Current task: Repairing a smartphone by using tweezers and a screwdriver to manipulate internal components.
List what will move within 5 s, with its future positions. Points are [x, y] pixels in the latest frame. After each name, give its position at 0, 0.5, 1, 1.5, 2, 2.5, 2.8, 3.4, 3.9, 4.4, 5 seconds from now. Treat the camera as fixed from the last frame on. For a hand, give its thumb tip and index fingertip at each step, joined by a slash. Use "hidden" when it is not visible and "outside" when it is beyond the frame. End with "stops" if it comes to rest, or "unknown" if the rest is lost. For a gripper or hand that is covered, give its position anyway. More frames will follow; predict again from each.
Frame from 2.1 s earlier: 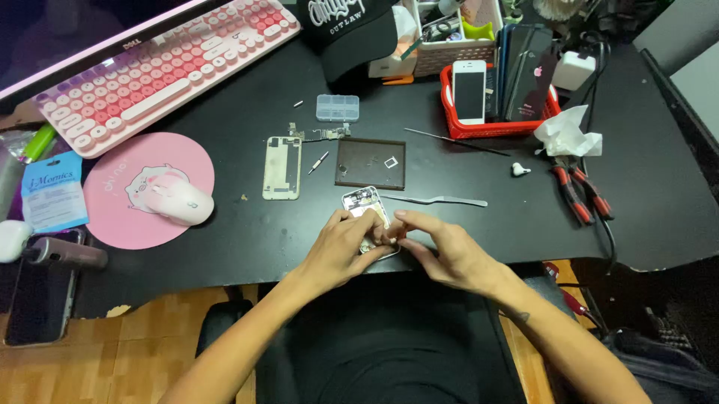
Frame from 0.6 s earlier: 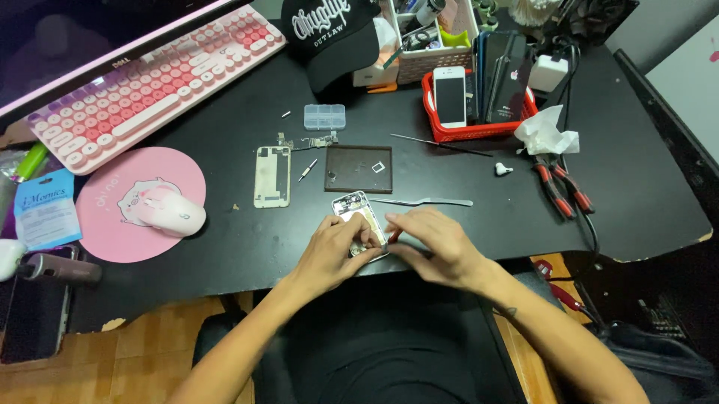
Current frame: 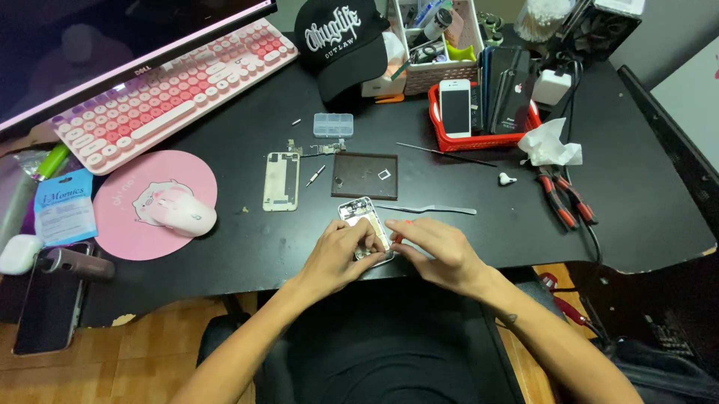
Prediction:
opened smartphone chassis: [366, 228] [367, 228] [367, 226] [367, 228] [366, 236] [362, 238] [364, 238] [356, 245] [357, 252] [363, 245] [363, 244]
red precision screwdriver: [397, 237] [400, 233] [414, 238] [409, 245] [466, 183] [449, 186] [407, 189] stops
silver metal tweezers: [429, 209] [429, 209] [429, 209] [429, 209] [429, 209] [429, 209] [429, 209] [429, 209] [429, 209] [429, 209] [411, 208]
left hand: [381, 259]/[371, 247] [384, 257]/[370, 247] [383, 258]/[370, 248] [380, 257]/[371, 249] [351, 273]/[368, 243] [345, 272]/[352, 245] [353, 298]/[334, 265] [367, 279]/[352, 245] [346, 278]/[338, 228] [354, 267]/[340, 227] [354, 264]/[345, 221]
right hand: [394, 244]/[387, 222] [400, 242]/[387, 224] [400, 248]/[384, 224] [399, 250]/[385, 225] [447, 178]/[466, 144] [447, 190]/[454, 187] [426, 199]/[433, 197] [446, 179]/[449, 173] [411, 195]/[408, 190] [388, 185]/[390, 186] [422, 214]/[423, 202]

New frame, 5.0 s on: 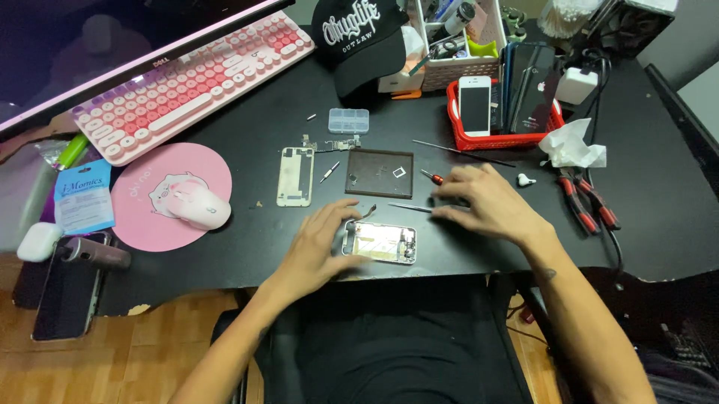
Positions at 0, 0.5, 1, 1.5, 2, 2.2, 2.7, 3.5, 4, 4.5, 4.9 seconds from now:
silver metal tweezers: [433, 209] [446, 196] [436, 184] [432, 177] [427, 174] [425, 177] [417, 195] [403, 227] [393, 239] [394, 252] [390, 260]
left hand: [368, 263]/[360, 219] [361, 198]/[369, 188] [355, 195]/[368, 194] [354, 196]/[369, 194] [353, 199]/[368, 195] [353, 198]/[368, 195] [379, 209]/[381, 190] [375, 241]/[384, 239] [368, 256]/[375, 254] [380, 273]/[381, 269] [384, 287]/[381, 281]
right hand: [437, 214]/[440, 201] [452, 203]/[445, 195] [456, 188]/[450, 189] [455, 174]/[447, 175] [453, 170]/[444, 171] [451, 171]/[443, 173] [440, 198]/[433, 196] [426, 230]/[416, 229] [417, 240]/[407, 241] [428, 254]/[415, 255] [428, 263]/[420, 265]

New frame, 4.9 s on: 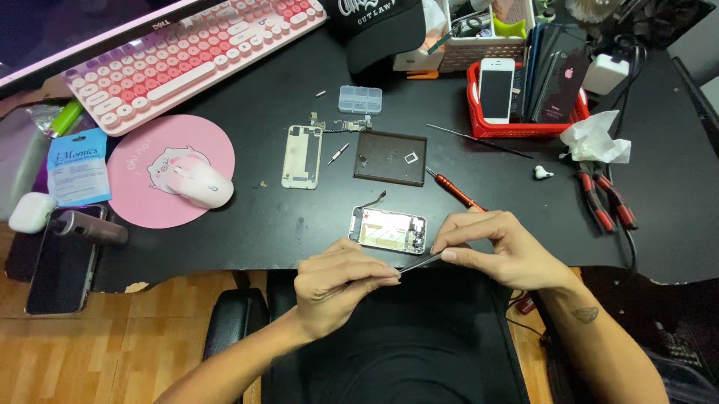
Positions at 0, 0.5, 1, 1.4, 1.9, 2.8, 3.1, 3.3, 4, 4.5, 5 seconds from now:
silver metal tweezers: [425, 261] [427, 257] [418, 213] [420, 205] [438, 169] [425, 159] [423, 159] [422, 160] [407, 192] [394, 218] [387, 225]
left hand: [395, 280]/[393, 274] [400, 289]/[393, 263] [370, 249]/[363, 234] [366, 243]/[362, 226] [359, 239]/[360, 226] [358, 239]/[362, 226] [358, 239]/[362, 225] [359, 239]/[362, 227] [367, 244]/[358, 231] [375, 258]/[360, 245] [375, 256]/[354, 245]
right hand: [442, 256]/[432, 258] [445, 253]/[438, 255] [432, 210]/[430, 216] [437, 205]/[434, 207] [456, 170]/[452, 171] [440, 164]/[438, 160] [440, 165]/[439, 159] [441, 163]/[436, 162] [447, 181]/[440, 184] [423, 228]/[416, 228] [413, 241]/[407, 238]

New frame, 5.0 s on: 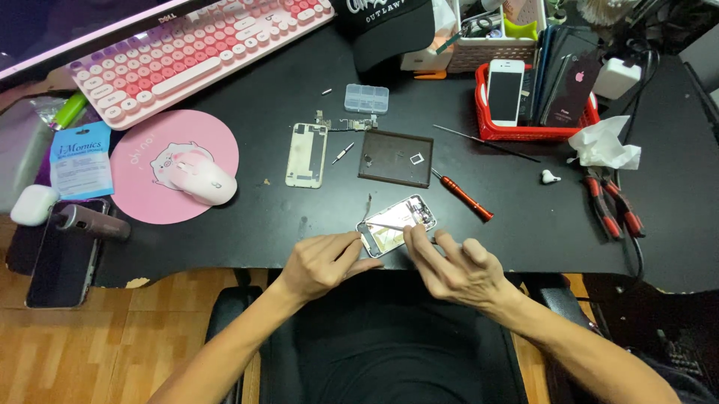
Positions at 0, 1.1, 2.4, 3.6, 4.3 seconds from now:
silver metal tweezers: [393, 227] [388, 232] [400, 217] [390, 218] [381, 212]
right hand: [419, 243]/[413, 240] [418, 244]/[414, 249] [437, 217]/[421, 216] [413, 215]/[415, 227] [412, 195]/[412, 207]

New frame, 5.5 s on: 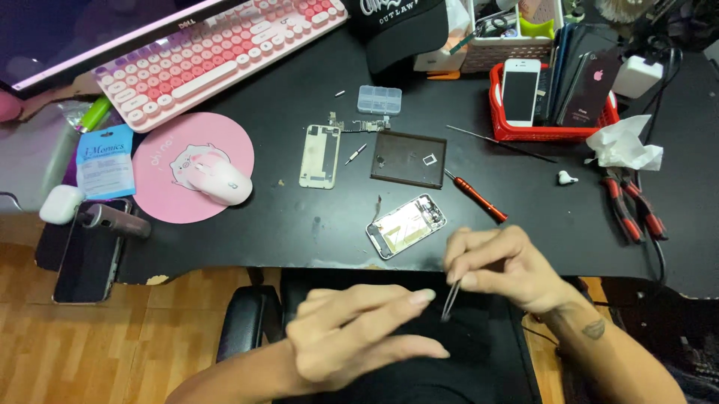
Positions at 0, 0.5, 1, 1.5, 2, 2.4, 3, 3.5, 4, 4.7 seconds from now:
opened smartphone chassis: [406, 226] [406, 226] [406, 226] [406, 226] [406, 226] [406, 226] [403, 227] [395, 230] [390, 235] [384, 243]
silver metal tweezers: [452, 297] [443, 319] [448, 323] [449, 328] [450, 315] [442, 206] [407, 212] [385, 210] [371, 219] hidden
left hand: [442, 344]/[418, 294] [447, 374]/[436, 341] [452, 378]/[444, 348] [456, 386]/[442, 361] [446, 374]/[429, 334] [358, 247]/[349, 228] [380, 262]/[372, 252] [376, 262]/[368, 249] stops
right hand: [457, 282]/[446, 286] [451, 306]/[441, 312] [453, 309]/[445, 312] [456, 312]/[448, 317] [461, 302]/[452, 304] [460, 203]/[453, 204] [438, 194]/[443, 209] [401, 189]/[410, 202] [376, 188]/[389, 205] [369, 201]/[377, 208]

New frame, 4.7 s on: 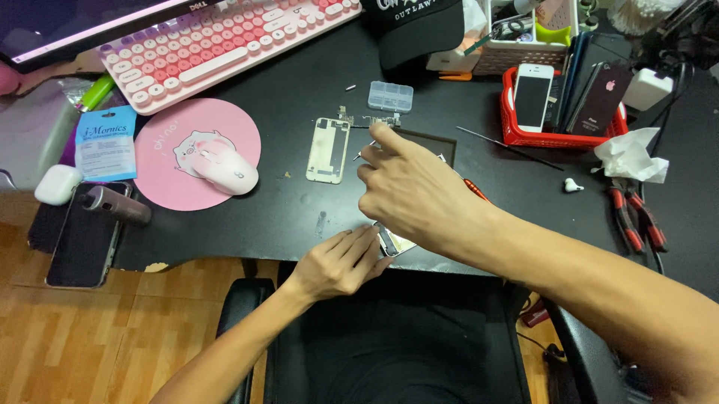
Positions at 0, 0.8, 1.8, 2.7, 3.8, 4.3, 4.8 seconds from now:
opened smartphone chassis: [397, 240] [390, 250] [417, 223] [398, 241] [411, 240] [410, 247] [409, 248]
silver metal tweezers: hidden hidden [434, 186] [458, 214] [512, 253] [475, 227] [471, 227]
left hand: [388, 255]/[377, 242] [389, 253]/[378, 244] [391, 257]/[386, 235] [375, 257]/[381, 219] [391, 268]/[390, 195] stops
right hand: [384, 197]/[390, 205] [376, 202]/[377, 210] [455, 221]/[443, 215] [440, 249]/[438, 235] [503, 247]/[460, 230] [449, 227]/[453, 220] [441, 227]/[446, 220]

